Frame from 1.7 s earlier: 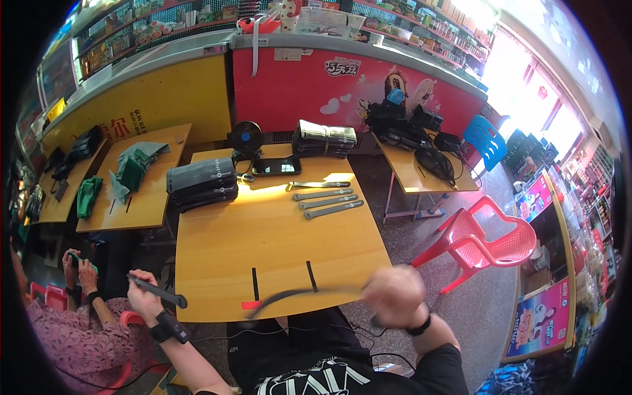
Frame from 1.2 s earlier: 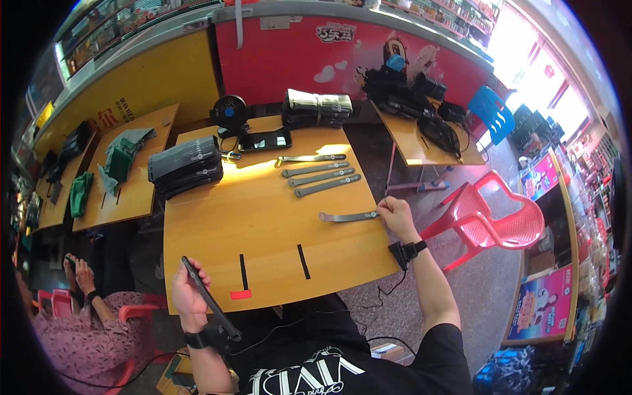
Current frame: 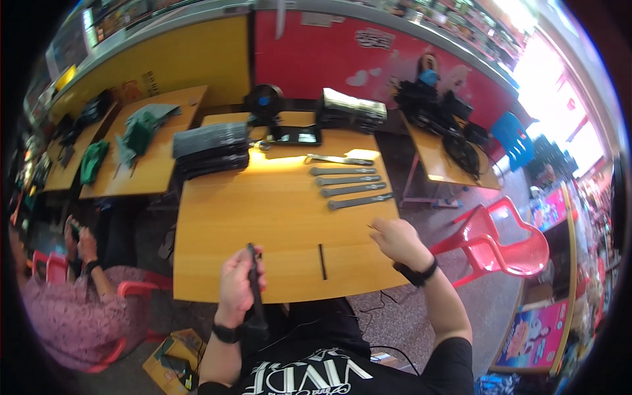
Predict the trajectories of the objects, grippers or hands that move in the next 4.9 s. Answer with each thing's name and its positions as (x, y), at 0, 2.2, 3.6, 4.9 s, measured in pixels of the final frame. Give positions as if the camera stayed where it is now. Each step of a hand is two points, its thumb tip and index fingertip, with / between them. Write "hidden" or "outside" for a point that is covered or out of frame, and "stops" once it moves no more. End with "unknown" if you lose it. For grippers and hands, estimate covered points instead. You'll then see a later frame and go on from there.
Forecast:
bunch of dark gray straps: (256, 288) (278, 299) (275, 292) (275, 289)
small thin metal pick: (371, 227) hidden (279, 265) (286, 271)
left hand: (247, 251)/(260, 249) (266, 266)/(281, 268) (262, 261)/(276, 261) (276, 268)/(284, 268)
right hand: (375, 235)/(376, 227) (298, 289)/(288, 270) (296, 281)/(283, 264) (300, 284)/(291, 268)

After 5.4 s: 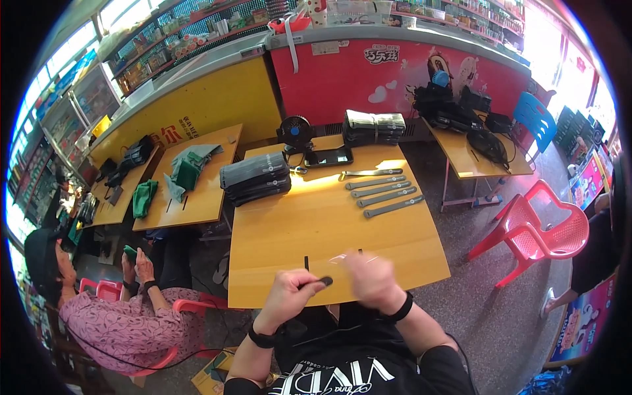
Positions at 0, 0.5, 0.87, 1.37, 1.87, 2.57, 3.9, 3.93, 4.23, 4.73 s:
gray strap with white logo: hidden hidden hidden hidden hidden hidden (311, 302) (307, 305) (389, 274) (409, 238)
bunch of dark gray straps: (312, 287) (317, 299) (326, 287) (326, 292) (328, 288) (331, 281) (300, 281) (287, 274) (209, 284) (256, 293)
small thin metal pick: (339, 259) (378, 250) (344, 261) (343, 270) (344, 266) hidden (326, 342) (332, 354) hidden hidden
left hand: (323, 285)/(320, 288) (321, 273)/(328, 276) (328, 263)/(337, 259) (323, 267)/(335, 263) unknown
right hand: (369, 264)/(365, 250) (373, 267)/(368, 261) (350, 267)/(348, 263) (351, 274)/(345, 268) (350, 272)/(347, 268) (345, 276)/(353, 278) (339, 322)/(335, 316) (341, 331)/(338, 325) (451, 260)/(451, 264) (442, 232)/(444, 233)

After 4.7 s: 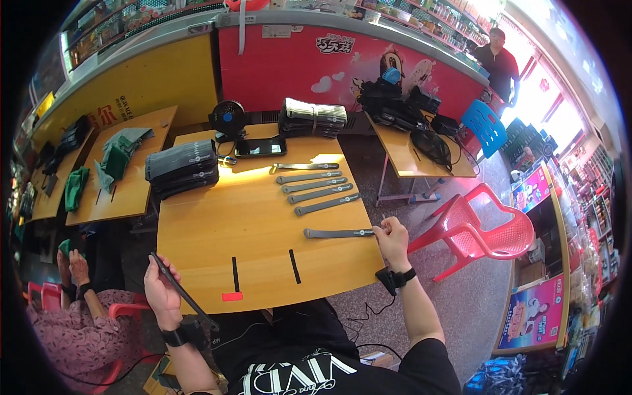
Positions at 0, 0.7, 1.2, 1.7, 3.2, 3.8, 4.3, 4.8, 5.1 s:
gray strap with white logo: (340, 233) (333, 216) stops
bunch of dark gray straps: (184, 293) (208, 297) (234, 290) (247, 305) (251, 304) (248, 286) (249, 295) (258, 290) (250, 295)
left hand: (149, 257)/(158, 258) (181, 254)/(192, 259) (222, 259)/(233, 260) (238, 272)/(250, 275) (239, 272)/(251, 275) (251, 280)/(256, 284) (257, 295)/(253, 300) (259, 288)/(257, 282) (254, 278)/(264, 276)
right hand: (375, 227)/(377, 228) (342, 237)/(328, 222) (326, 271)/(317, 261) (264, 285)/(258, 279) (264, 288)/(257, 282) (273, 293)/(264, 278) (278, 290)/(273, 279) (270, 289)/(279, 288) (267, 286)/(273, 287)

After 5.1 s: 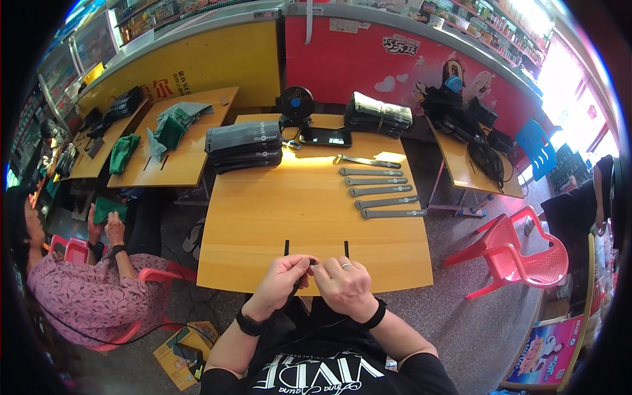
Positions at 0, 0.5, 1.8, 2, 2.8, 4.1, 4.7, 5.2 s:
gray strap with white logo: hidden hidden (286, 284) (286, 306) (393, 239) (398, 230) stops
bunch of dark gray straps: (300, 278) (299, 284) (275, 263) (211, 260) (275, 283) (292, 298) (301, 289) (293, 296)
small thin metal pick: hidden (308, 263) (296, 329) (338, 303) (432, 228) (396, 249) (349, 293) (305, 271)
left hand: (307, 263)/(318, 262) (298, 260)/(304, 256) (263, 246)/(272, 247) (178, 236)/(184, 233) (279, 252)/(285, 254) (304, 269)/(310, 271) (305, 263)/(314, 266) (291, 265)/(302, 267)
right hand: (319, 272)/(326, 274) (311, 269)/(320, 269) (303, 309)/(305, 304) (351, 330)/(354, 333) (430, 232)/(433, 231) (406, 249)/(398, 233) (357, 302)/(348, 292) (314, 282)/(309, 274)

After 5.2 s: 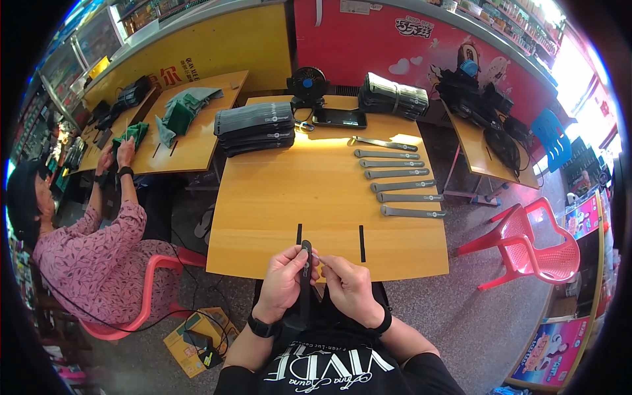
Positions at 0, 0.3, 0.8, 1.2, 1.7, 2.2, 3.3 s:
bunch of dark gray straps: (305, 282) (306, 281) (307, 282) (307, 265) (321, 271) (312, 281) (321, 273)
left hand: (303, 250)/(314, 252) (304, 249)/(315, 251) (305, 251)/(315, 253) (312, 256)/(318, 260) (328, 271)/(324, 274) (318, 280)/(311, 279) (330, 269)/(336, 263)
right hand: (327, 268)/(322, 260) (327, 267)/(321, 258) (329, 270)/(321, 257) (332, 273)/(327, 256) (352, 274)/(342, 263) (345, 280)/(338, 273) (340, 272)/(347, 276)

